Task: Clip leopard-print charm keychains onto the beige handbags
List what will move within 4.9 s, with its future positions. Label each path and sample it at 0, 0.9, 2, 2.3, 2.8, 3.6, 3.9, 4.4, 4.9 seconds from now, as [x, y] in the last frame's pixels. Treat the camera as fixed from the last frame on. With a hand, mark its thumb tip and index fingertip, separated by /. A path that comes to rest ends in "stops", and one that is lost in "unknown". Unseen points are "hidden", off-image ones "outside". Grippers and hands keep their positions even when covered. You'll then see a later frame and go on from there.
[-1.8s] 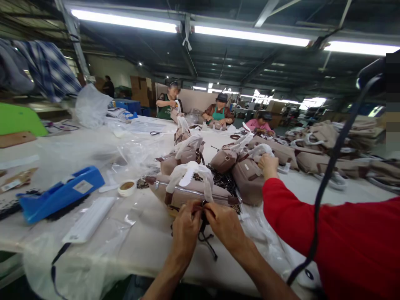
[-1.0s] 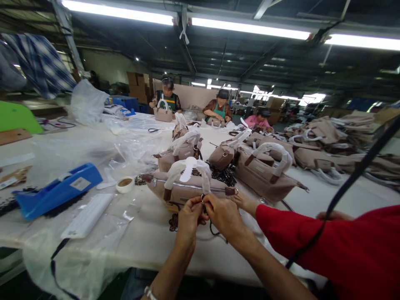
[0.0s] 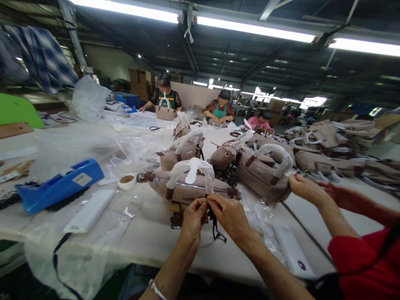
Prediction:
beige handbag with white plastic strip: [189, 190] [189, 185] [189, 181] stops
leopard-print charm keychain with black cord: [211, 213] [207, 209] [207, 201] [208, 202] [205, 199] [212, 198] [212, 198] [212, 198] [208, 198]
left hand: [211, 201]/[208, 205] [204, 195]/[205, 200] [202, 184]/[205, 188] [202, 184]/[205, 187] [203, 179]/[203, 183] [201, 190]/[204, 192] [202, 189]/[206, 193] [202, 189]/[204, 192] [200, 184]/[202, 185]
right hand: [212, 201]/[206, 200] [211, 198]/[209, 197] [214, 189]/[212, 193] [213, 192]/[212, 193] [209, 194]/[211, 191] [212, 191]/[211, 188] [213, 189]/[208, 187] [213, 190]/[206, 184] [210, 183]/[206, 182]

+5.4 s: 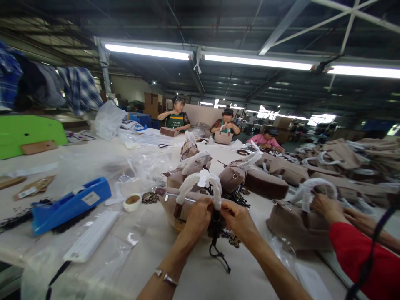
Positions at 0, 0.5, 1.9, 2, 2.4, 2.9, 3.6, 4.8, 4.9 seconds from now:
beige handbag with white plastic strip: [195, 207] [198, 209] [200, 207] [200, 206] [199, 207] [199, 209] [199, 206] [191, 214] [194, 215]
leopard-print charm keychain with black cord: [216, 226] [224, 229] [217, 225] [215, 224] [213, 222] [211, 223] [209, 224] [208, 230] [208, 230]
left hand: [210, 207]/[216, 209] [220, 222]/[225, 217] [223, 210]/[220, 211] [223, 208]/[219, 209] [221, 205]/[218, 207] [217, 199]/[215, 207] [216, 199]/[214, 206] [184, 206]/[187, 214] [173, 181]/[173, 184]
right hand: [222, 210]/[214, 206] [227, 209]/[226, 215] [224, 208]/[224, 206] [223, 207]/[225, 207] [221, 203]/[225, 205] [220, 203]/[223, 206] [220, 204]/[219, 208] [216, 230]/[217, 206] [215, 230]/[216, 207]

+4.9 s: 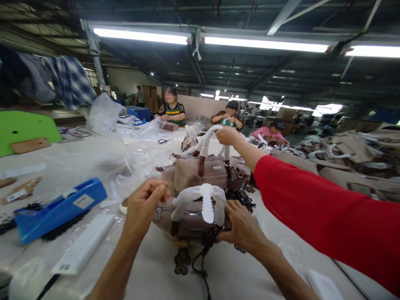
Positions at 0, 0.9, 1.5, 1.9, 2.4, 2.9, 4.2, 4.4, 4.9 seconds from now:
beige handbag with white plastic strip: [195, 219] [196, 215] [194, 167] [193, 150] [195, 147] [205, 149] stops
beige handbag with metal nameplate: [205, 175] [191, 183] [189, 186] [184, 189] [183, 182] [181, 176] [196, 212] stops
beige handbag with wrapped handles: [169, 178] [174, 167] [176, 163] [191, 172] [186, 167] [182, 162] [194, 172] stops
left hand: [168, 188]/[170, 190] [192, 151]/[188, 139] [181, 168]/[192, 163] [200, 179]/[200, 183] unknown
right hand: [219, 237]/[219, 211] [228, 190]/[225, 185] unknown

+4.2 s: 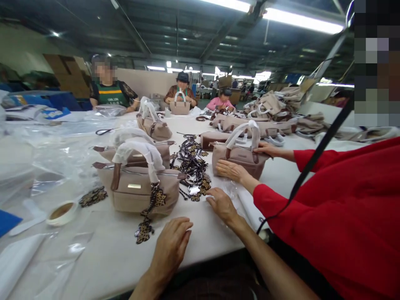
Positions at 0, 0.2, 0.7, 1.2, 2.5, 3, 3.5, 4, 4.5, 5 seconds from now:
left hand: [188, 230]/[193, 226] [205, 221]/[207, 213] [210, 203]/[211, 201] [206, 200]/[208, 200] [204, 198]/[207, 197] [193, 224]/[196, 222] [173, 228]/[171, 235] [146, 230]/[145, 240] [178, 236]/[174, 245] [152, 196]/[151, 192]
right hand: [210, 199]/[205, 195] [220, 201]/[216, 198] [220, 205]/[216, 206] [214, 208]/[208, 200] [186, 172]/[185, 169] [214, 208]/[210, 202] [211, 204]/[210, 198] [206, 200]/[207, 202] [168, 208]/[169, 209] [168, 188]/[171, 191]

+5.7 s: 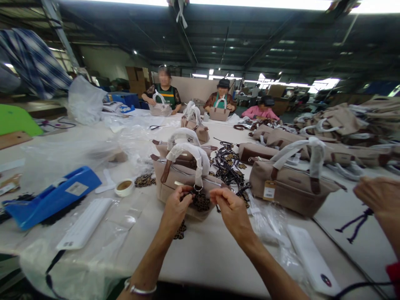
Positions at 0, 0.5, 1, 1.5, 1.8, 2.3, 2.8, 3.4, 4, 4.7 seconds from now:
leopard-print charm keychain with metal ring: [200, 201] [196, 203] [202, 205] [196, 202] [199, 199] [202, 202] [202, 196] [202, 196] [201, 194] [204, 189]
left hand: [193, 194]/[193, 190] [196, 195]/[197, 190] [193, 196]/[196, 191] [191, 189]/[198, 185] [191, 187]/[198, 185] [196, 198]/[199, 196] [197, 198]/[198, 188] [197, 191]/[202, 185] [198, 185]/[202, 185] [199, 179]/[203, 179]
right hand: [215, 194]/[210, 194] [200, 197]/[200, 194] [206, 197]/[206, 198] [206, 198]/[203, 198] [209, 193]/[205, 188] [207, 192]/[205, 191] [205, 200]/[207, 197] [218, 185]/[215, 186] [203, 173]/[205, 173] [204, 170]/[208, 172]

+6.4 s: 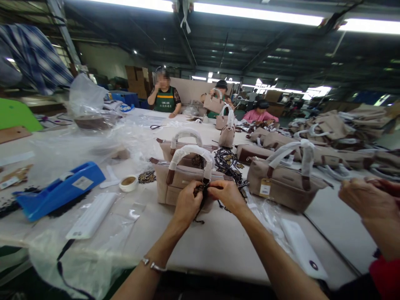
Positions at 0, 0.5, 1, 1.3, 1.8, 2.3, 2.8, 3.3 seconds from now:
leopard-print charm keychain with metal ring: [202, 193] [201, 195] [202, 195] [203, 196] [202, 196] [202, 197] [201, 199] [198, 201]
left hand: [200, 191]/[204, 186] [200, 192]/[203, 187] [203, 191]/[203, 190] [204, 191]/[202, 189] [203, 190]/[203, 188] [202, 191]/[203, 190] [199, 196]/[200, 192] [199, 197]/[200, 194]
right hand: [209, 189]/[206, 187] [206, 191]/[205, 190] [212, 196]/[209, 188] [215, 193]/[213, 194] [211, 191]/[208, 193] [208, 189]/[206, 192] [204, 191]/[204, 195] [204, 194]/[205, 198]

